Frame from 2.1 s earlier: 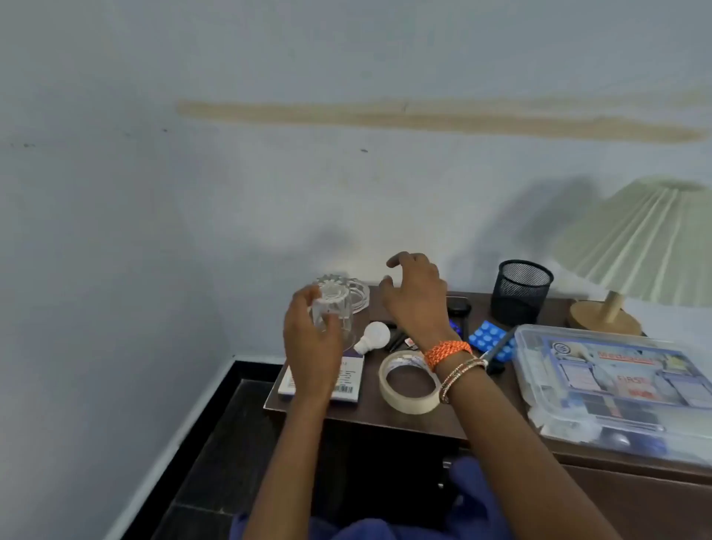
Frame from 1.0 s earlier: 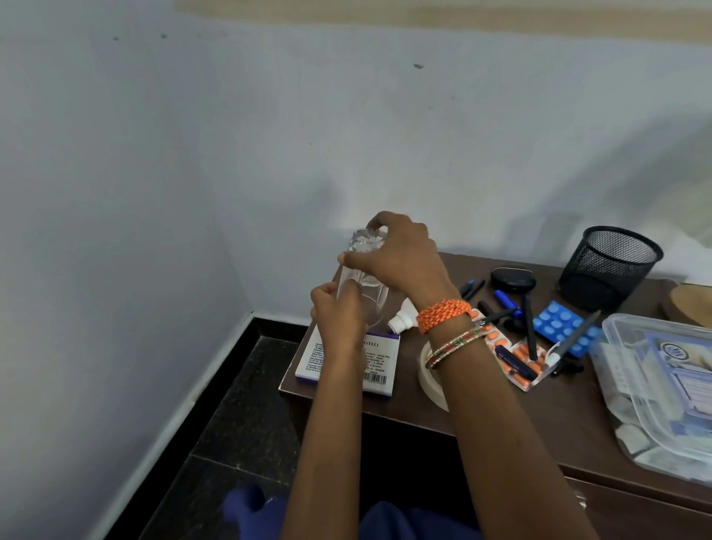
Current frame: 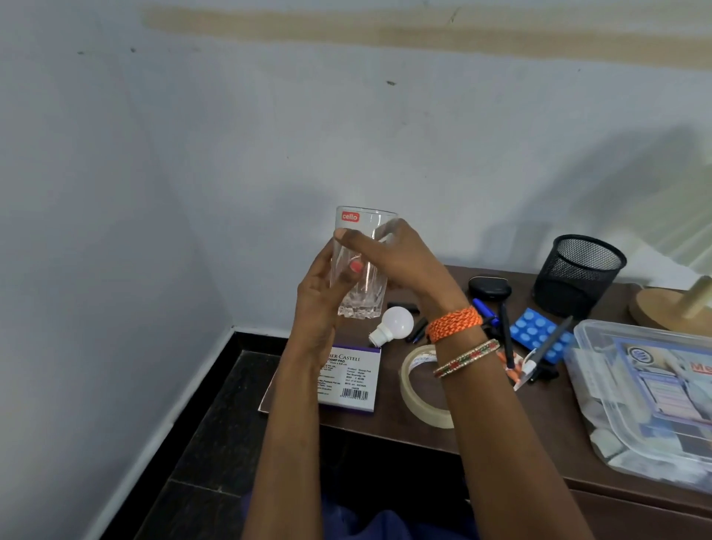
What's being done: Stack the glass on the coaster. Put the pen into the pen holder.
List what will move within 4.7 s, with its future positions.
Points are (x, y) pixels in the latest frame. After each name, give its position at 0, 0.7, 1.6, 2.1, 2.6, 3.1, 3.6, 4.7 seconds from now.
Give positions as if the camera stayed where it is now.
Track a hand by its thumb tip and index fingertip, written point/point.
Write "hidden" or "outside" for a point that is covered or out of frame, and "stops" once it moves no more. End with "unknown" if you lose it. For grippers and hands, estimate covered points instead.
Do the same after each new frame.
clear drinking glass: (363, 263) (375, 229) (353, 241) stops
black mesh pen holder: (577, 277) (577, 277) (577, 277) (577, 277) (577, 277) (580, 257) (565, 265) (424, 244)
left hand: (361, 258)/(350, 234) (325, 269)/(324, 260) (307, 259)/(320, 260) (328, 258)/(337, 252) (448, 280)/(461, 264) (498, 300)/(523, 284) (484, 290)/(505, 283) (372, 271)/(381, 267)
right hand: (331, 228)/(363, 248) (354, 233)/(394, 215) (335, 242)/(372, 222) (357, 239)/(392, 208) (516, 213)/(522, 195) (575, 273)/(581, 263) (572, 284)/(584, 269) (434, 253)/(434, 241)

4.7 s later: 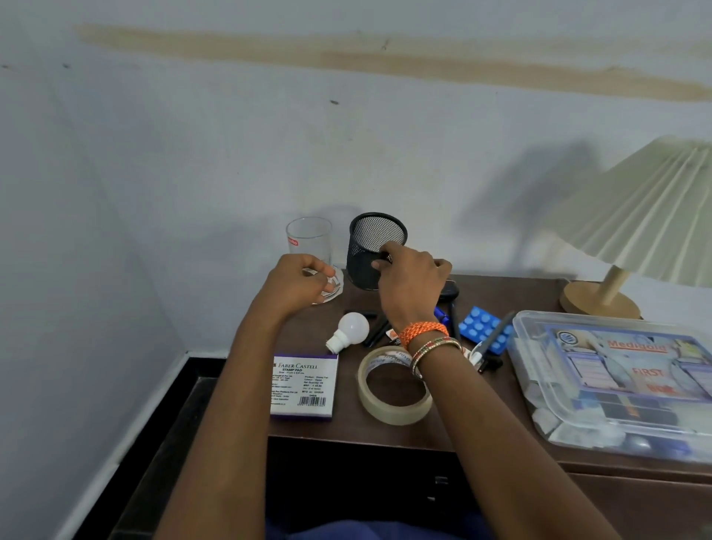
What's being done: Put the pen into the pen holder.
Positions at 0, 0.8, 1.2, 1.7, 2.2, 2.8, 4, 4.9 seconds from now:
black mesh pen holder: (375, 251) (376, 267) stops
black pen with blue tip: (374, 331) (374, 331) (374, 331) (374, 331) (374, 331) (377, 329) (391, 263) (328, 273)
left hand: (325, 278)/(334, 274) (320, 290)/(333, 286) (336, 276)/(353, 274) (344, 300)/(354, 299) (349, 310)/(362, 310) (344, 312)/(357, 312) (354, 303)/(350, 270) (311, 281)/(319, 284)
right hand: (385, 258)/(384, 247) (387, 268)/(391, 253) (429, 227)/(417, 220) (430, 277)/(413, 277) (401, 309)/(383, 304) (399, 317)/(386, 307) (428, 267)/(412, 258) (367, 308)/(360, 303)

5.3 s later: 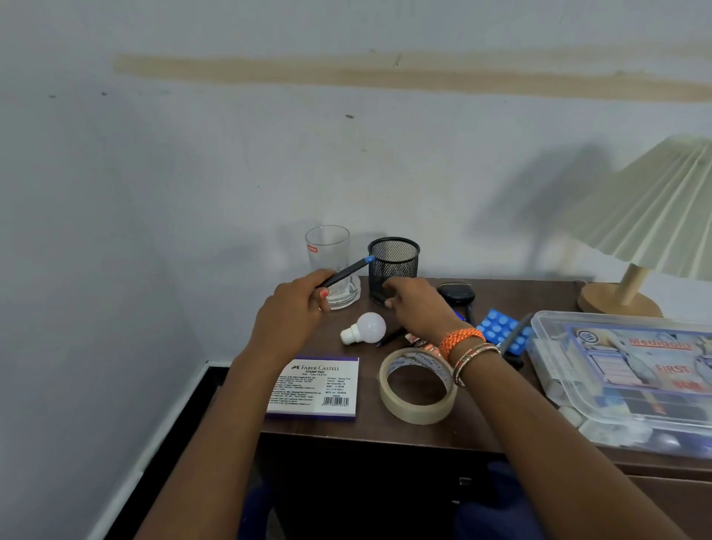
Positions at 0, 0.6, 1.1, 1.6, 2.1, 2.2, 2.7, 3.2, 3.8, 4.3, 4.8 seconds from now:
black pen with blue tip: (345, 273) (383, 262) (393, 264) (413, 270) (435, 285) (430, 284) (409, 276) (422, 211) (397, 251) (393, 262) (396, 258)
dark pen cap with blue clip: hidden (436, 245) (439, 240) (448, 247) (455, 262) (450, 268) (426, 267) (442, 192) (401, 219) (392, 233) (394, 232)
left hand: (323, 285)/(340, 270) (354, 278)/(380, 247) (361, 277)/(384, 250) (390, 283)/(407, 282) (418, 299)/(438, 304) (406, 296)/(422, 293) (392, 293)/(397, 273) (347, 272)/(359, 275) (357, 267)/(364, 269) (358, 268)/(366, 269) (368, 268)/(373, 264)
right hand: (389, 302)/(384, 286) (439, 235)/(438, 226) (448, 238)/(461, 235) (463, 226)/(459, 245) (465, 237)/(478, 257) (461, 245)/(472, 266) (427, 257)/(441, 255) (442, 197)/(445, 193) (403, 222)/(401, 217) (408, 229)/(393, 219) (443, 190)/(421, 186)

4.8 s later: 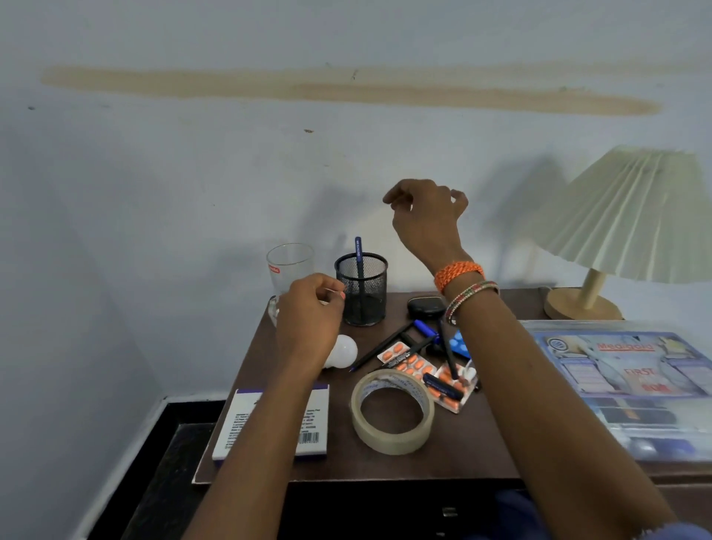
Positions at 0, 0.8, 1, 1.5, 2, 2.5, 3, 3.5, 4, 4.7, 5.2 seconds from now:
black marker with white lettering: (408, 353) (408, 353) (410, 355) (417, 328) (397, 280) (380, 289) (389, 292) (395, 290) (392, 284) (393, 300) (375, 299)
bright blue marker cap: (425, 330) (425, 330) (425, 330) (425, 330) (425, 330) (419, 326) (433, 262) (437, 256) (414, 259) (405, 278) (399, 278)
left hand: (336, 287)/(341, 283) (387, 322)/(401, 319) (379, 324)/(397, 321) (375, 329)/(386, 308) (385, 299)/(374, 326) (355, 301)/(355, 327) (359, 301)/(362, 324) (368, 298)/(372, 321) (373, 292)/(381, 321) (377, 315)/(388, 328) (360, 308)/(363, 313)
right hand: (409, 203)/(386, 199) (439, 338)/(422, 331) (432, 339)/(422, 334) (443, 296)/(434, 298) (461, 268)/(456, 259) (420, 327)/(432, 312) (436, 258)/(446, 252) (438, 254)/(449, 243) (417, 253)/(425, 248) (408, 260)/(421, 260) (391, 278)/(406, 269)

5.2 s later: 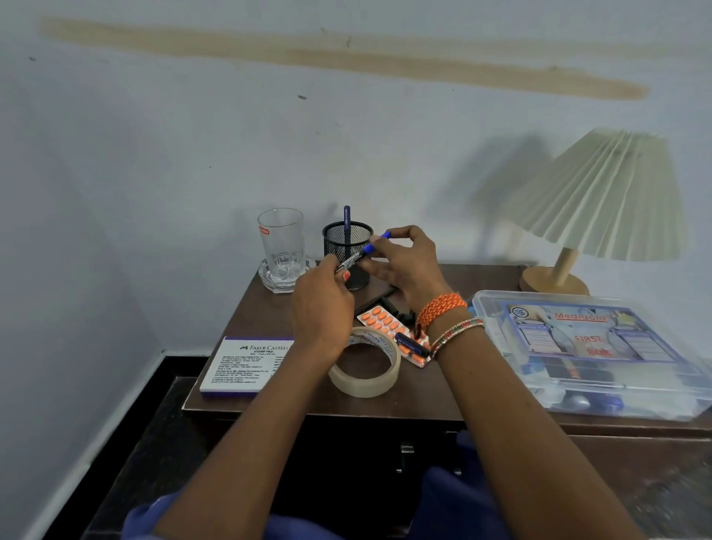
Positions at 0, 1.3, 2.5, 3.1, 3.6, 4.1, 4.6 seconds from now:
black marker with white lettering: (352, 261) (355, 244) stops
bright blue marker cap: (375, 243) (358, 218) (353, 220) stops
slim black pen: (375, 302) (375, 302) (375, 302) (375, 302) (348, 319) (342, 301) (383, 239)
left hand: (337, 267)/(340, 273) (313, 254)/(313, 251) (319, 265)/(327, 255) (320, 283)/(332, 282) (313, 285)/(327, 283) (319, 283)/(333, 283) (342, 262)/(344, 253)
right hand: (370, 243)/(385, 236) (368, 213)/(362, 205) (390, 262)/(373, 260) (362, 303)/(345, 301) (359, 311)/(344, 301) (351, 298)/(342, 295) (385, 231)/(391, 228)

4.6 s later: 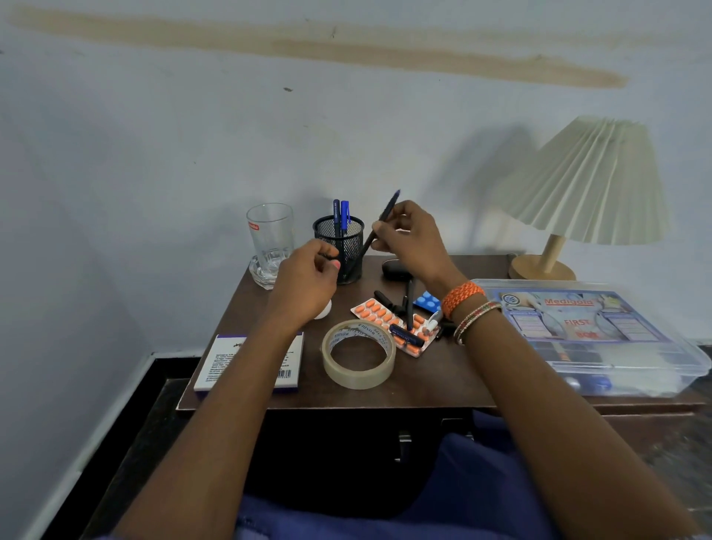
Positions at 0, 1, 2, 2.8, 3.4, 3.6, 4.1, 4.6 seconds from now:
slim black pen: (376, 230) (350, 249) (352, 237) (351, 236) (351, 237) stops
black pen cap: (384, 299) hidden (394, 207) (389, 206) (388, 208) (386, 208) (378, 225) (366, 232)
left hand: (335, 256)/(337, 247) (332, 263)/(334, 266) (330, 257)/(334, 259) stops
right hand: (377, 223)/(383, 221) (379, 289)/(384, 284) (403, 206)/(409, 201) (401, 208)/(407, 205) (399, 206)/(404, 203) (399, 206)/(403, 202) (388, 212)/(394, 221) (373, 222)/(385, 222)

